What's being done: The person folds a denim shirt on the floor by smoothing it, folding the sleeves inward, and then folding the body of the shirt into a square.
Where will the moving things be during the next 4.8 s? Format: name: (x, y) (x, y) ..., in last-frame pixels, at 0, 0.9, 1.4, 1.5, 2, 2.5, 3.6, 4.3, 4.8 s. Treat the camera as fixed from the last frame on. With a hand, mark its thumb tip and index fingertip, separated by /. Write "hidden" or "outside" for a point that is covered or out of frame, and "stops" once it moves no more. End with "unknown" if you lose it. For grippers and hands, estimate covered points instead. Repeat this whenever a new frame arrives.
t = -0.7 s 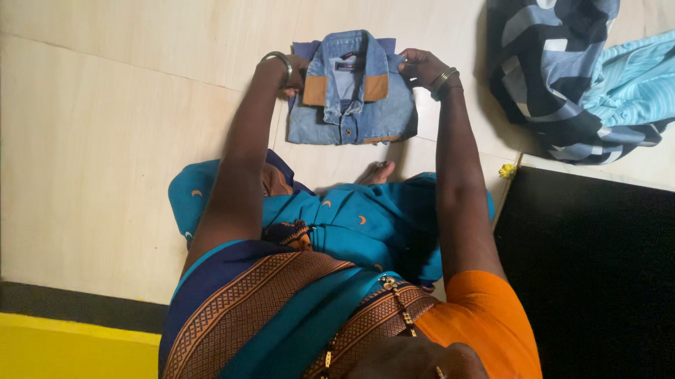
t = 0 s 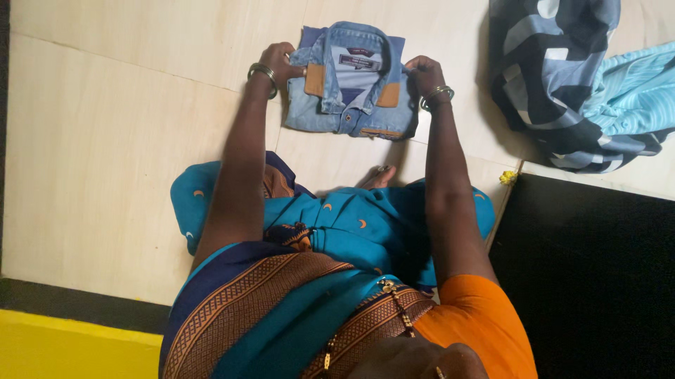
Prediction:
left hand: (302, 73)/(294, 62) (315, 71)/(316, 54) (331, 61)/(331, 49) (352, 68)/(348, 51) (363, 85)/(347, 54) (346, 75)/(332, 49) (363, 94)/(366, 69) (362, 95)/(363, 62) (364, 92)/(363, 61)
right hand: (409, 70)/(409, 68) (362, 45)/(366, 47) (350, 47)/(363, 40) (354, 42)/(364, 37) (373, 75)/(392, 56) (360, 77)/(373, 60) (371, 79)/(387, 54) (373, 74)/(396, 50) (373, 73)/(395, 50)

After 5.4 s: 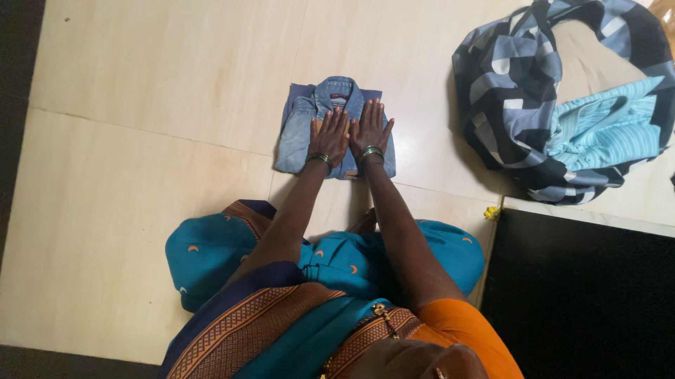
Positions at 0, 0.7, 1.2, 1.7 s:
blue denim shirt with tan collar tips: (336, 133) (336, 133) (334, 142) (334, 182)
folded purple garment: (333, 116) (333, 116) (329, 126) (327, 168)
left hand: (346, 135)/(344, 110) (343, 133)/(341, 108) (343, 146)/(341, 121) (342, 185)/(339, 162)
right hand: (353, 119)/(371, 99) (350, 118)/(367, 98) (350, 130)/(367, 110) (346, 171)/(362, 151)

